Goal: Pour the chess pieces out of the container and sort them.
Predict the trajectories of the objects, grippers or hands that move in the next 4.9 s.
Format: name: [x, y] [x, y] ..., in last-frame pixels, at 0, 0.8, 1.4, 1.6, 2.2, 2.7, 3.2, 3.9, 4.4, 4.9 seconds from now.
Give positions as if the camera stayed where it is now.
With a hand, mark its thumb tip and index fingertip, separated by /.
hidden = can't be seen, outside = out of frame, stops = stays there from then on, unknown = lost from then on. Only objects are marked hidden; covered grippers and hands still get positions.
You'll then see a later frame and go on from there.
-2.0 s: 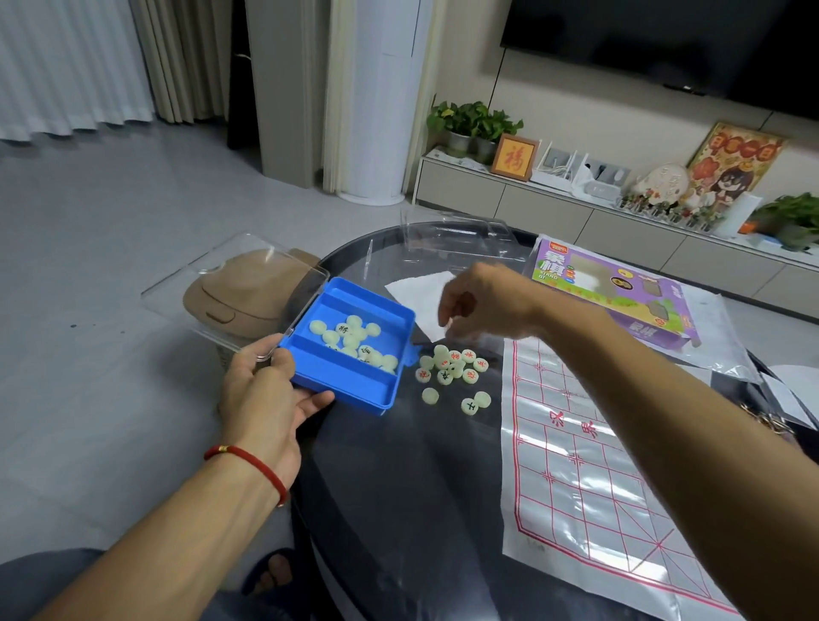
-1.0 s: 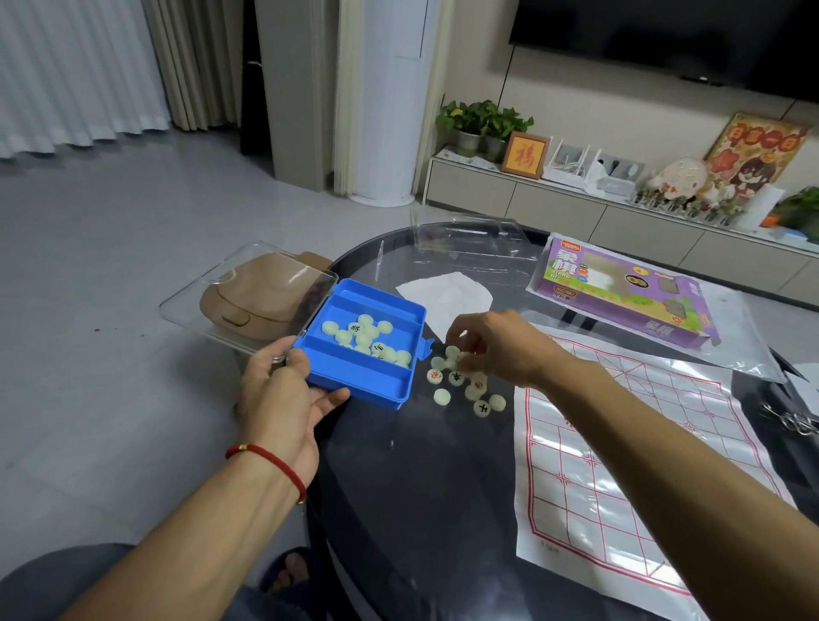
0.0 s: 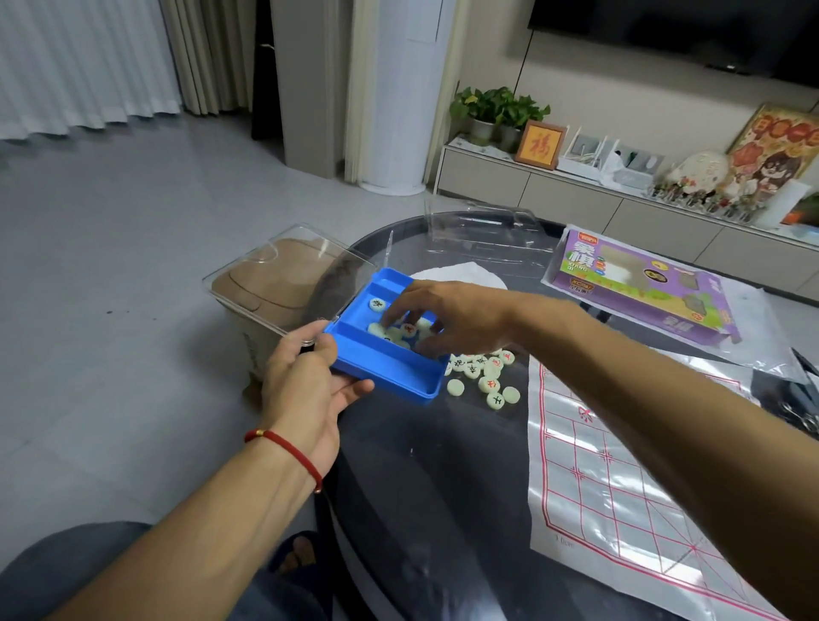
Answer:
blue plastic case with clear lid: [390, 335] [398, 339] [382, 328] [375, 325] [393, 330] [389, 330] [396, 340] [414, 354] [408, 345] [388, 334]
pale round chess piece: hidden [425, 339] [434, 299] [481, 346] hidden hidden hidden hidden hidden hidden
small bunch of pale chess pieces: hidden hidden hidden hidden hidden hidden [396, 329] [410, 336] [412, 312] [476, 341]
left hand: [329, 332]/[331, 320] [330, 336]/[336, 324] [317, 332]/[319, 317] [314, 331]/[315, 317] [328, 329]/[330, 315] [329, 332]/[331, 316] [342, 330]/[345, 314] [355, 341]/[360, 325] [346, 335]/[350, 318] [323, 331]/[326, 315]
right hand: [417, 348]/[386, 325] [422, 355]/[413, 339] [438, 308]/[433, 300] [483, 349]/[477, 344] [467, 292]/[462, 293] [419, 328]/[398, 320] [417, 334]/[369, 316] [414, 347]/[388, 336] [431, 316]/[401, 311] [474, 347]/[461, 328]

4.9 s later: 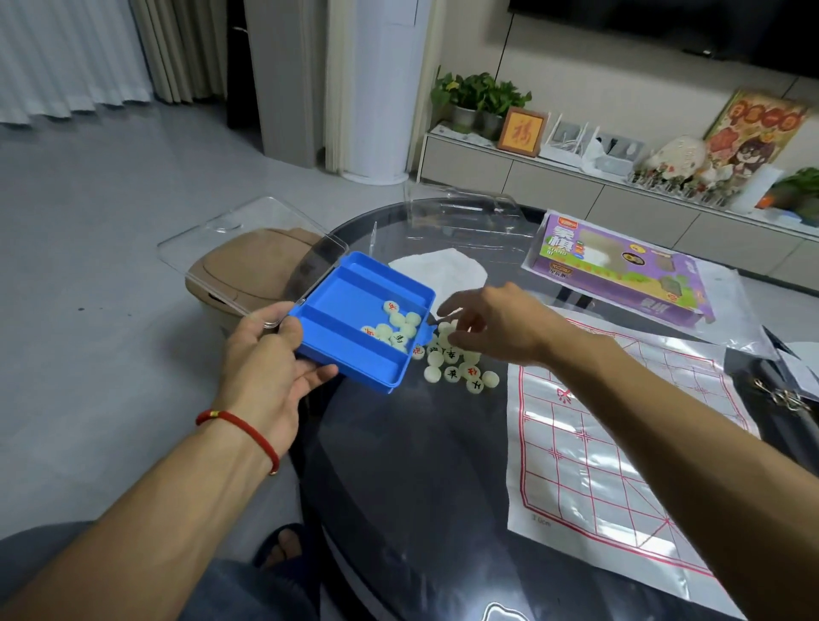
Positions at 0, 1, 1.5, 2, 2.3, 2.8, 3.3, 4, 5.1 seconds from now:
blue plastic case with clear lid: [363, 320] [371, 328] [371, 320] [365, 317] [366, 318] [368, 320] [332, 307] [351, 334] [351, 337]
pale round chess piece: hidden [400, 341] [411, 311] [466, 323] hidden hidden hidden hidden hidden
pale round chess piece: hidden hidden hidden hidden hidden [392, 314] [461, 323] hidden hidden
left hand: [295, 318]/[299, 302] [312, 321]/[318, 302] [306, 317]/[311, 302] [299, 315]/[301, 301] [300, 316]/[302, 300] [309, 321]/[312, 304] [268, 316]/[271, 299] [283, 339]/[288, 323] [301, 363]/[298, 390]
right hand: [452, 332]/[439, 313] [406, 353]/[387, 340] [404, 334]/[402, 323] [453, 336]/[446, 322] [443, 328]/[438, 315] [396, 316]/[381, 304] [461, 328]/[451, 314] [439, 317]/[430, 311] [379, 346]/[372, 337]

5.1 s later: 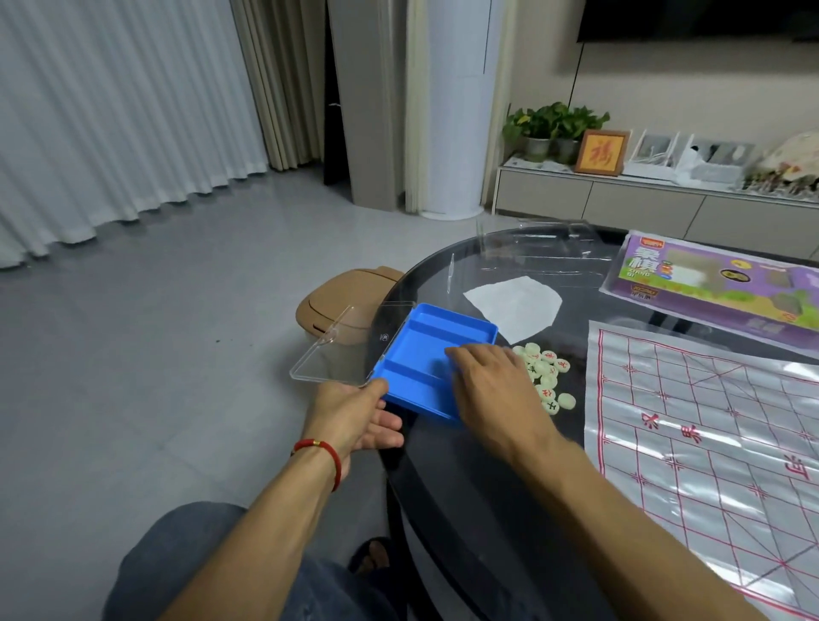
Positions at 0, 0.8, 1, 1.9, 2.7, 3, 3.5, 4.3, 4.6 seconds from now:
blue plastic case with clear lid: [430, 360] [421, 368] [423, 370] [438, 366] [430, 369] [430, 371] [431, 372] stops
right hand: [455, 368]/[449, 360] [463, 370]/[460, 365] [460, 372]/[457, 364] [513, 346]/[523, 344] [482, 372]/[468, 383] [479, 379]/[471, 384] [478, 399]/[456, 393] [479, 408]/[463, 397] [466, 396]/[457, 389]

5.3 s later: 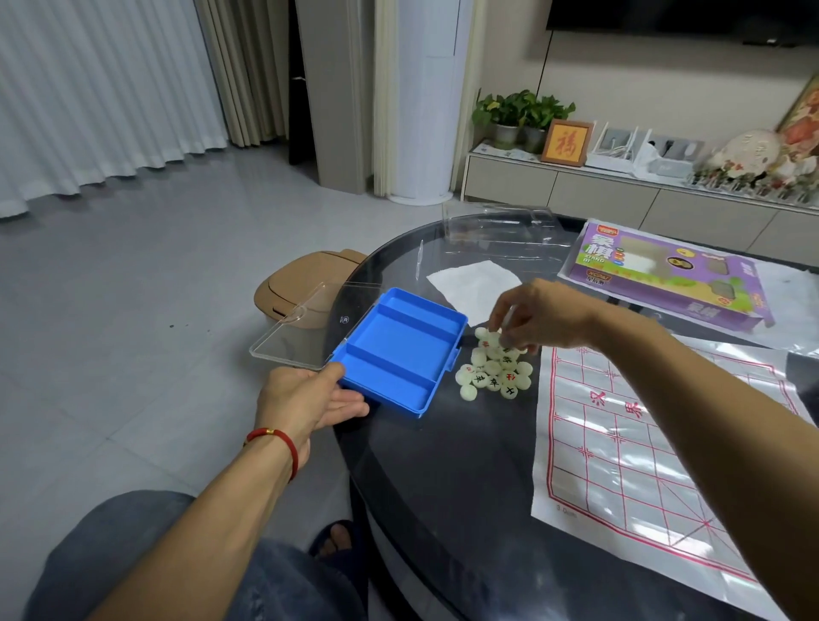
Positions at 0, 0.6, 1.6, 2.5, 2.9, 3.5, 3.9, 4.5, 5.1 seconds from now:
left hand: [346, 367]/[344, 377] [356, 361]/[349, 388] [236, 205]/[216, 182] outside outside outside outside outside outside
right hand: [500, 341]/[492, 332] [518, 319]/[506, 315] [305, 168]/[304, 165] outside outside outside outside [12, 187]/[2, 175] outside

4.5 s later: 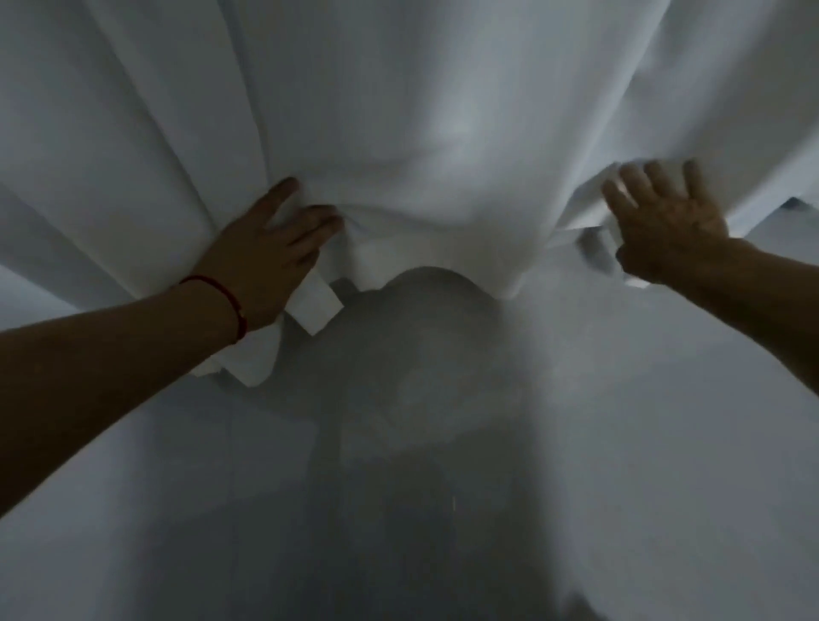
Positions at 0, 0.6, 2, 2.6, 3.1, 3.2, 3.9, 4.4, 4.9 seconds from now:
left hand: [292, 266]/[306, 230] [257, 286]/[280, 254] unknown
right hand: [619, 248]/[619, 189] [340, 365]/[335, 353] unknown

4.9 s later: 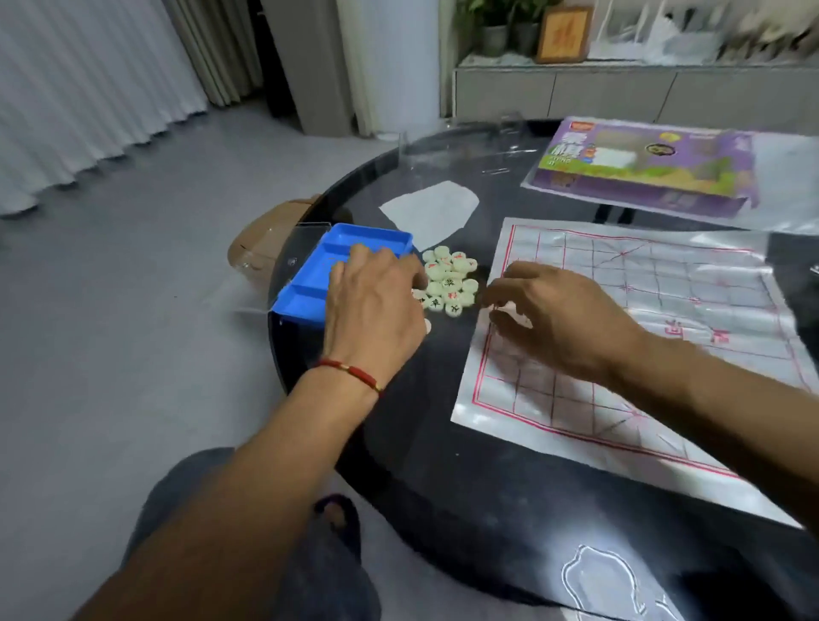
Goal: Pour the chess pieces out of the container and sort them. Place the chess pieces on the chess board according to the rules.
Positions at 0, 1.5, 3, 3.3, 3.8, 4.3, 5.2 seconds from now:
blue plastic case with clear lid: [335, 271] [351, 279] [332, 192] stops
left hand: [402, 293]/[421, 283] [289, 292]/[248, 273] [306, 229]/[313, 218] [320, 237]/[317, 218] [406, 278]/[412, 254] [452, 317]/[449, 261] [416, 315]/[419, 296]
right hand: [492, 313]/[477, 301] [415, 304]/[419, 273] [382, 206]/[394, 209] [411, 218]/[430, 234] [457, 266]/[451, 250] [510, 305]/[532, 287] [446, 323]/[448, 304]

